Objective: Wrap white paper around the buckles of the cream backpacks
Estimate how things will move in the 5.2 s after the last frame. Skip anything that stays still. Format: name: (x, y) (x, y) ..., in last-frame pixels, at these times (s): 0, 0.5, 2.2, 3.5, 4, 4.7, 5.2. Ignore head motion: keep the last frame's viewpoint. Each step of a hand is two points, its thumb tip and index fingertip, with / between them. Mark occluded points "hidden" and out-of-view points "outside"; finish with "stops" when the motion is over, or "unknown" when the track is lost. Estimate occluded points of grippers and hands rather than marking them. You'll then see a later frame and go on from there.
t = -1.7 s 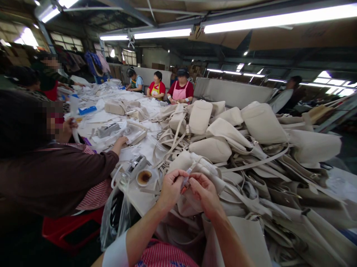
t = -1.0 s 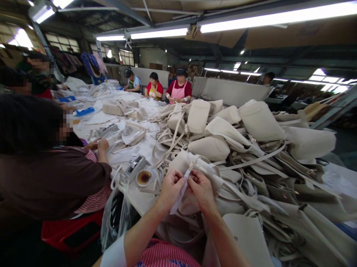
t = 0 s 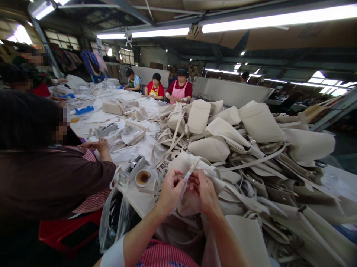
cream backpack with gold zipper: (244, 242) (244, 242) (244, 242) hidden (277, 205) (194, 165) (202, 141)
white wrapping paper: (184, 188) (182, 196) hidden hidden hidden hidden hidden
right hand: (197, 169)/(187, 176) (194, 169)/(186, 175) (232, 119)/(233, 121) unknown

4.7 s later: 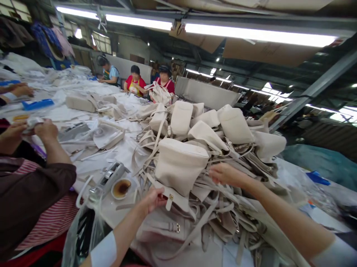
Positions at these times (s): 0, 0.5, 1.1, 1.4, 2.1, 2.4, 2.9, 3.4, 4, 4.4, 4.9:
cream backpack with gold zipper: (178, 172) (189, 152) (180, 95) outside (184, 164) (189, 205) (188, 233) (180, 205) (184, 198) stops
left hand: (169, 185)/(163, 191) (178, 136)/(174, 139) unknown
right hand: (208, 174)/(215, 182) (199, 189)/(194, 179) (246, 99)/(240, 87) outside/(274, 164) (280, 39)/(253, 57) (247, 96)/(257, 98) (199, 161)/(197, 163) (190, 204)/(191, 205) (233, 242)/(225, 239) outside (257, 239)/(257, 236)

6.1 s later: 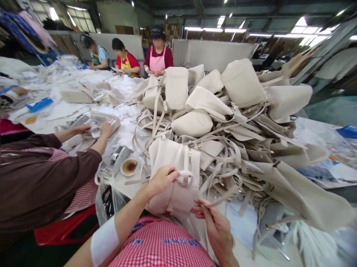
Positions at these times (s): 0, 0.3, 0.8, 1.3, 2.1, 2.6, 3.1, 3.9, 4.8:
cream backpack with gold zipper: (174, 174) (172, 173) (171, 170) (168, 170) (174, 177) (176, 176) (177, 181) (179, 179) (180, 182)
short cream strap: (215, 202) (199, 199) (185, 199) (179, 221) (179, 214) (186, 219) (180, 219) (178, 214) (179, 217)
left hand: (179, 173)/(176, 178) (177, 174)/(176, 177) (178, 179)/(176, 181) (182, 182)/(183, 182) (184, 201)/(188, 201) (176, 213)/(184, 209) (176, 217)/(170, 208) (183, 214)/(176, 215) (181, 229)/(177, 227)
right hand: (200, 208)/(196, 203) (198, 197)/(200, 199) (187, 193)/(187, 186) (172, 219)/(169, 223) (187, 191)/(176, 194) (180, 203)/(175, 198) (177, 211)/(176, 203) (179, 216)/(180, 212) (176, 223)/(174, 211)

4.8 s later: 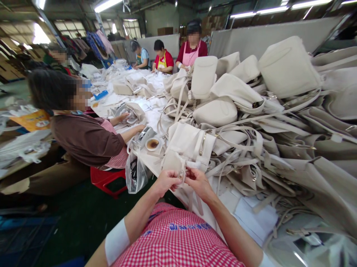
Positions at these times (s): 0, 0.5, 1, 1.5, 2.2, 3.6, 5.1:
short cream strap: (184, 178) (184, 178) (187, 180) (187, 182) (183, 182) (186, 180) (185, 188)
left hand: (183, 182)/(180, 181) (183, 176)/(181, 179) (186, 176)/(185, 180) (185, 178)/(183, 180) (188, 185)/(184, 181) (183, 174)/(184, 179) (191, 179)/(190, 179)
right hand: (180, 177)/(180, 171) (183, 179)/(184, 172) (184, 178)/(185, 174) (187, 179)/(185, 176) (184, 181)/(187, 177) (186, 188)/(185, 185) (236, 221)/(233, 214)

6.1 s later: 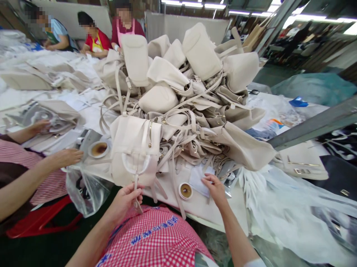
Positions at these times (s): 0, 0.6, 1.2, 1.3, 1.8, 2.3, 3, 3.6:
cream backpack with gold zipper: (136, 151) (134, 150) (133, 152) (132, 153) (132, 155) (132, 157) (128, 156) (130, 155)
short cream strap: (136, 194) (132, 203) (129, 203) (130, 208) (131, 208) (129, 214) (122, 211) (122, 209)
white wrapping paper: (200, 180) (154, 195) (153, 198) (147, 200) (140, 205) (136, 208) (124, 216) (125, 212)
left hand: (144, 188)/(144, 186) (150, 191)/(148, 191) (136, 202)/(137, 199) (134, 205)/(137, 200) (135, 206)/(129, 196) (122, 213)/(125, 212) (115, 223)/(112, 222) (115, 222)/(116, 222)
right hand: (201, 179)/(201, 181) (166, 179)/(164, 176) (152, 188)/(154, 183) (146, 189)/(147, 187) (133, 201)/(133, 198) (128, 203)/(131, 197) (128, 197)/(132, 191) (126, 194)/(129, 188)

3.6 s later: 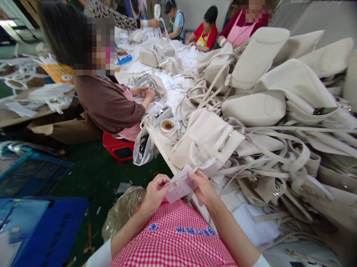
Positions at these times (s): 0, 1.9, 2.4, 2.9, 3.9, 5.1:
white wrapping paper: (180, 185) hidden (214, 193) (207, 200) (184, 186) (186, 189)

